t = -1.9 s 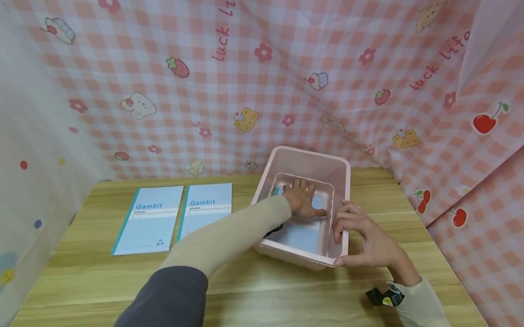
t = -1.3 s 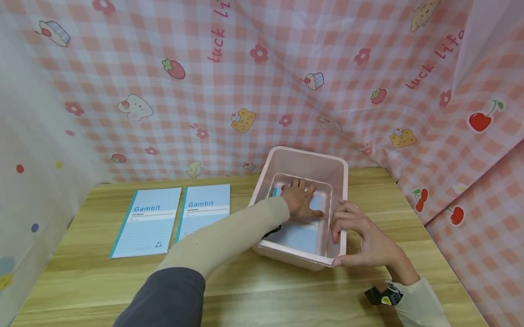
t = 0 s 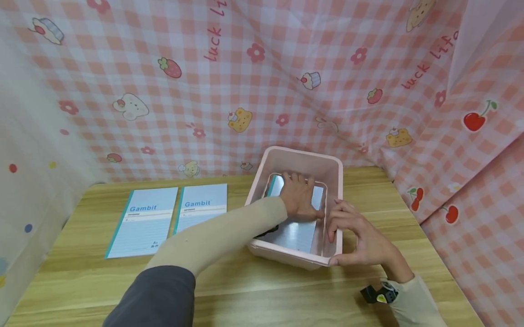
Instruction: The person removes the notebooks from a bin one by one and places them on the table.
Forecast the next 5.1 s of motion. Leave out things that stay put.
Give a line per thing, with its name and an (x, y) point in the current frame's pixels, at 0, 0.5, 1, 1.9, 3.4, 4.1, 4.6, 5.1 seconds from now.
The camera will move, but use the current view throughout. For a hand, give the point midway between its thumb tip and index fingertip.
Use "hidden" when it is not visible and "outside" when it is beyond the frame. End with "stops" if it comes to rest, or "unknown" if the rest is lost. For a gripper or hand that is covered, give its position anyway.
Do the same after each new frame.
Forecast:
light blue Gambit notebook: (292, 216) (292, 208) (290, 195) (281, 177) (197, 206) (192, 260) (190, 284) (191, 298)
left hand: (313, 196) (317, 181) (316, 168) (307, 143) (222, 168) (218, 221) (222, 242) (226, 258)

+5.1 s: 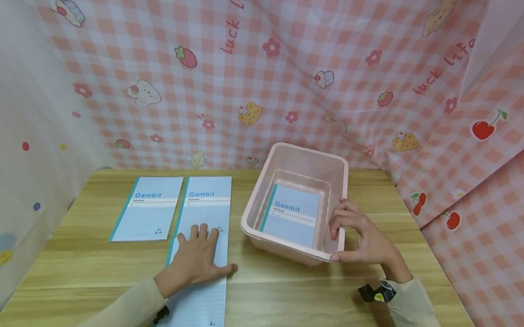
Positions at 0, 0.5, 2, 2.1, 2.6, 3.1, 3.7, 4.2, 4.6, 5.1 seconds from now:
left hand: (227, 249) (229, 241) (261, 179) (267, 177) (296, 168) (319, 166) (333, 171) (329, 178) (324, 184) (319, 192)

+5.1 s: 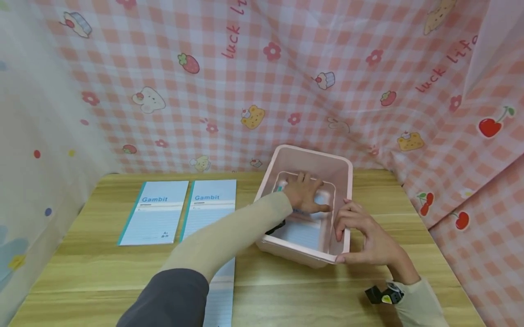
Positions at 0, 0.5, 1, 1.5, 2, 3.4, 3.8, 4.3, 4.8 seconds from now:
light blue Gambit notebook: (296, 221) (296, 221) (298, 220) (299, 216) (300, 213) (303, 185) (295, 169) (269, 153) (228, 169)
left hand: (323, 193) (321, 199) (317, 197) (319, 196) (321, 192) (327, 156) (320, 137) (291, 119) (250, 135)

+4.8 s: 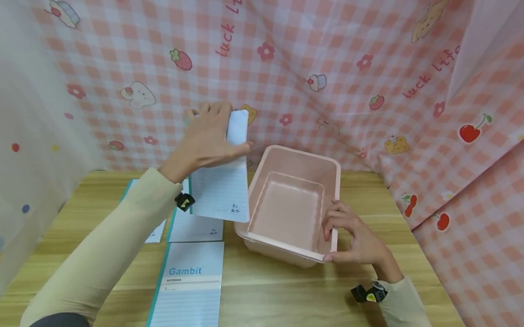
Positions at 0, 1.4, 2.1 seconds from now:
light blue Gambit notebook: (219, 166) (126, 267) (123, 289)
left hand: (241, 133) (163, 226) (164, 251)

